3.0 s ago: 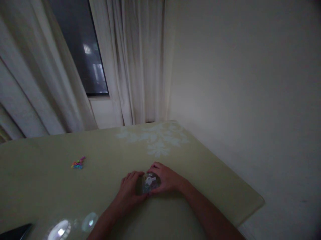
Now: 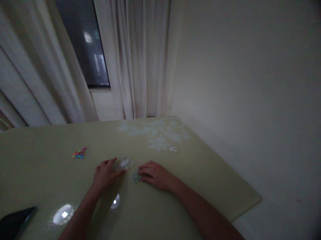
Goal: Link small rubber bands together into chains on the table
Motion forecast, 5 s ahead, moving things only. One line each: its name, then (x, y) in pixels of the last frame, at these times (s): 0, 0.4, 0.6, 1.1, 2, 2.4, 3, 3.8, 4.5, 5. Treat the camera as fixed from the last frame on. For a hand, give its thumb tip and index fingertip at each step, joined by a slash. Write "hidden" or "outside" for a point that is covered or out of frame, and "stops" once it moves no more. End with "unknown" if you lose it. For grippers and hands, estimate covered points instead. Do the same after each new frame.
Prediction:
bunch of small colored rubber bands: (139, 177) (143, 176) (143, 176) (144, 177) (143, 171) stops
left hand: (123, 167)/(115, 158) (139, 183)/(143, 174) (142, 177)/(145, 176) (137, 183)/(141, 172) (101, 219)/(99, 216) (107, 205)/(110, 205) (141, 173)/(143, 168) (138, 175)/(141, 166) (142, 170)/(144, 170) (135, 171)/(140, 166)
right hand: (140, 181)/(135, 174) (146, 181)/(144, 173) (145, 177)/(144, 175) (151, 184)/(146, 167) (148, 169)/(146, 165) (148, 169)/(146, 165) (147, 172)/(143, 165) (142, 176)/(141, 161) (143, 169)/(140, 168) (146, 180)/(145, 163)

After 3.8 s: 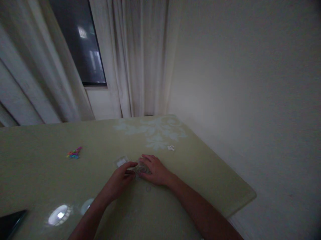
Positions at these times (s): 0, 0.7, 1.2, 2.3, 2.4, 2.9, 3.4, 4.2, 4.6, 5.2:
bunch of small colored rubber bands: (140, 169) (141, 168) (141, 169) (141, 170) (141, 170) (142, 168) (145, 168) (144, 168) (144, 167) (147, 171)
left hand: (135, 175)/(138, 165) (139, 169)/(141, 169) (132, 170)/(137, 165) (139, 177)/(142, 169) (140, 175)/(144, 168) (143, 169)/(144, 172) (140, 166)/(142, 168) (143, 168)/(143, 171) (139, 167)/(142, 168) (145, 213)/(148, 173)
right hand: (139, 175)/(138, 160) (140, 168)/(137, 167) (144, 179)/(143, 162) (142, 175)/(139, 165) (142, 174)/(138, 166) (144, 169)/(142, 170) (148, 166)/(145, 165) (144, 170)/(143, 170) (146, 166)/(141, 166) (149, 162)/(143, 161)

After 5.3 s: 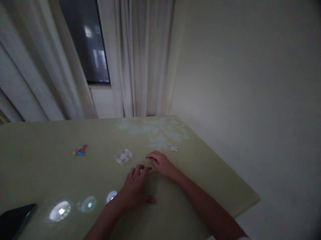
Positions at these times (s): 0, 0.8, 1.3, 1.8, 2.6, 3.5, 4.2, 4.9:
bunch of small colored rubber bands: (150, 171) (146, 174) (144, 175) (143, 171) (147, 174) (144, 171) (147, 172) (147, 172)
left hand: (152, 200)/(151, 169) (139, 186)/(144, 165) (140, 183)/(146, 172) (145, 172)/(146, 172) (134, 166)/(138, 162) (140, 166)/(146, 168) (148, 176)/(150, 171) (140, 171)/(145, 167)
right hand: (151, 159)/(145, 158) (153, 169)/(144, 166) (145, 180)/(141, 172) (145, 171)/(145, 171) (154, 160)/(150, 158) (151, 170)/(144, 171) (149, 177)/(146, 172) (152, 168)/(146, 166)

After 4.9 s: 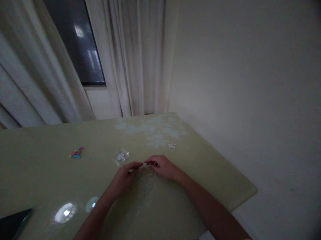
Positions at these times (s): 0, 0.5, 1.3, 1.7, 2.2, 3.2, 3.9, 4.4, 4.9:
left hand: (138, 169)/(143, 165) (142, 180)/(145, 166) (142, 192)/(146, 165) (146, 179)/(148, 169) (145, 170)/(145, 173) (123, 168)/(129, 164) (149, 175)/(146, 161) (146, 171)/(149, 168) (141, 179)/(145, 171)
right hand: (150, 166)/(144, 164) (148, 178)/(144, 163) (147, 167)/(140, 165) (146, 177)/(142, 171) (147, 168)/(144, 169) (154, 159)/(147, 157) (143, 138)/(137, 136) (150, 157)/(141, 157) (145, 179)/(142, 167)

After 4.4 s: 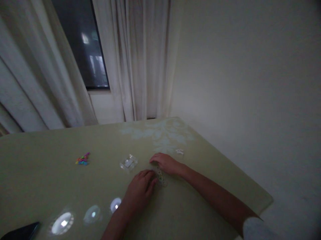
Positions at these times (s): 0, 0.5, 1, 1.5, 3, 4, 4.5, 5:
bunch of small colored rubber bands: (160, 176) (154, 180) (153, 177) (151, 180) (151, 181) (153, 178) stops
left hand: (156, 179)/(158, 175) (150, 187)/(153, 179) (152, 185)/(154, 172) (148, 187)/(152, 177) (142, 192)/(146, 178) (149, 176)/(152, 176) (145, 179)/(147, 174) (146, 189)/(149, 174)
right hand: (157, 163)/(149, 164) (155, 187)/(150, 174) (154, 188)/(150, 174) (152, 188)/(149, 179) (159, 190)/(154, 171) (154, 175)/(152, 176) (156, 176)/(151, 171) (151, 191)/(148, 170)

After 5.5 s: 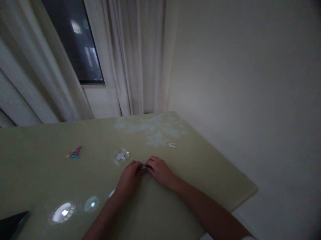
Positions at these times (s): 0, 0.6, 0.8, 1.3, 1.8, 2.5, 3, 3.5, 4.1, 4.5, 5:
left hand: (143, 168)/(145, 170) (135, 170)/(141, 167) (134, 174)/(137, 165) (145, 169)/(148, 167) (137, 168)/(142, 165) (143, 172)/(145, 169) (135, 170)/(140, 166) (144, 179)/(146, 166) (139, 168)/(146, 165) (137, 167)/(142, 163) (134, 169)/(137, 167)
right hand: (146, 168)/(144, 169) (152, 162)/(145, 161) (151, 163)/(145, 162) (146, 169)/(144, 167) (150, 164)/(145, 163) (144, 172)/(142, 168) (149, 163)/(145, 161) (147, 173)/(145, 168) (149, 163)/(144, 162) (150, 162)/(145, 163) (151, 165)/(149, 163)

